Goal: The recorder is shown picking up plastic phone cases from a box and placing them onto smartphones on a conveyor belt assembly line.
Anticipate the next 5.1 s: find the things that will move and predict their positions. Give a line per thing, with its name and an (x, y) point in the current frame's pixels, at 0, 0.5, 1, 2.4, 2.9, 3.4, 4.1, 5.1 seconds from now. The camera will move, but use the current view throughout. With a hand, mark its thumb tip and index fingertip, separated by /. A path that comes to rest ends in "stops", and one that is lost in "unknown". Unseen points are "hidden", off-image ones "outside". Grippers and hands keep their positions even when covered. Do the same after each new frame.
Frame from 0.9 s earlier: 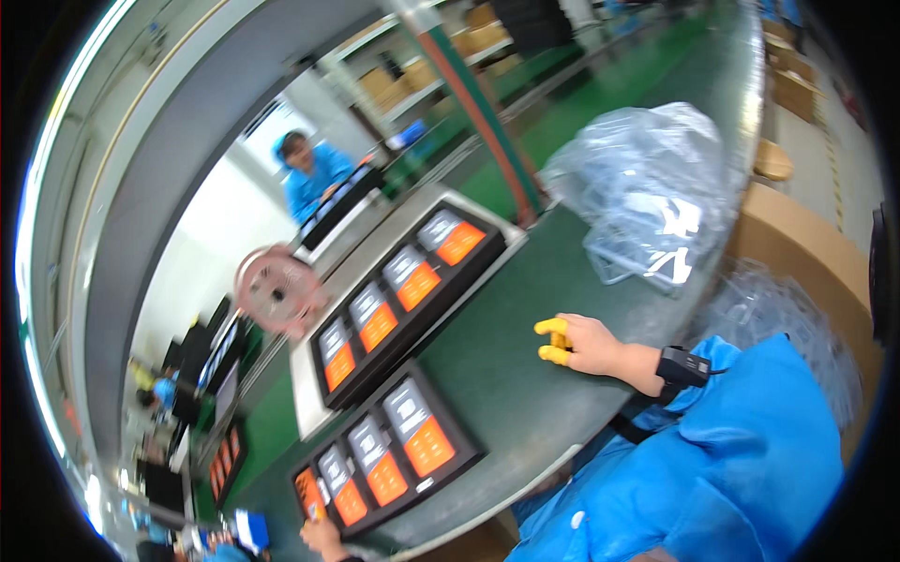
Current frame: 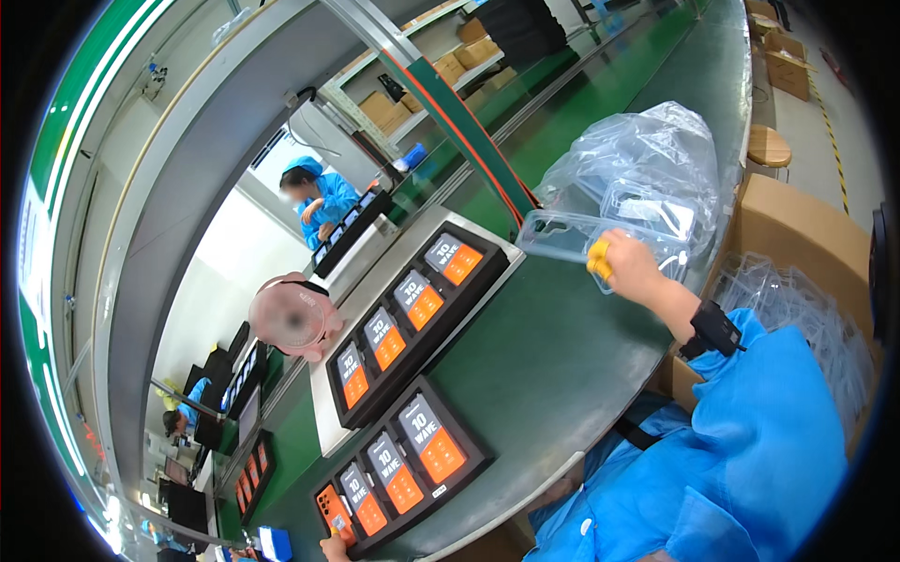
orange smartphone with WAVE 10 screen film: (333, 514) (329, 479) (532, 330) (495, 419) (502, 415) (543, 378) (418, 467) (504, 437)
clear plastic phone case: (570, 239) (561, 363) (558, 365) (492, 412) (499, 409) (530, 383) (405, 472) (496, 439)
left hand: (335, 531)/(338, 536) (325, 494)/(332, 486) (529, 373)/(492, 355) (498, 431)/(470, 425) (490, 425)/(470, 426) (546, 425)/(529, 415) (393, 517)/(392, 504) (453, 501)/(445, 487)
right hand: (599, 267)/(599, 258) (560, 365)/(559, 352) (546, 333)/(542, 313) (520, 427)/(497, 361) (514, 407)/(516, 373) (522, 405)/(508, 382) (471, 467)/(442, 436) (468, 462)/(450, 445)

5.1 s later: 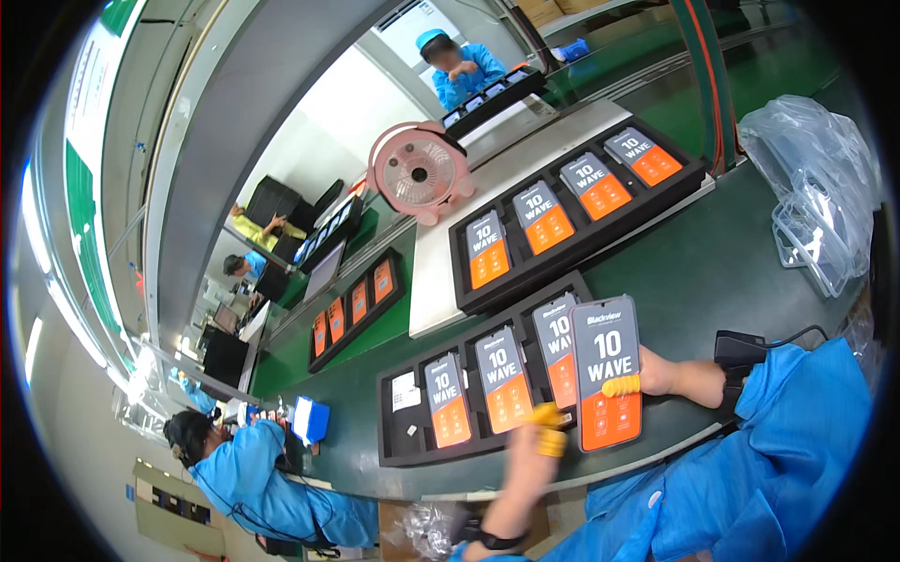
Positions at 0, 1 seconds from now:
orange smartphone with WAVE 10 screen film: (607, 372) (403, 407)
clear plastic phone case: (607, 372) (403, 407)
left hand: (553, 431)/(549, 411) (369, 435)/(361, 442)
right hand: (606, 394)/(591, 367) (608, 378)/(608, 395)

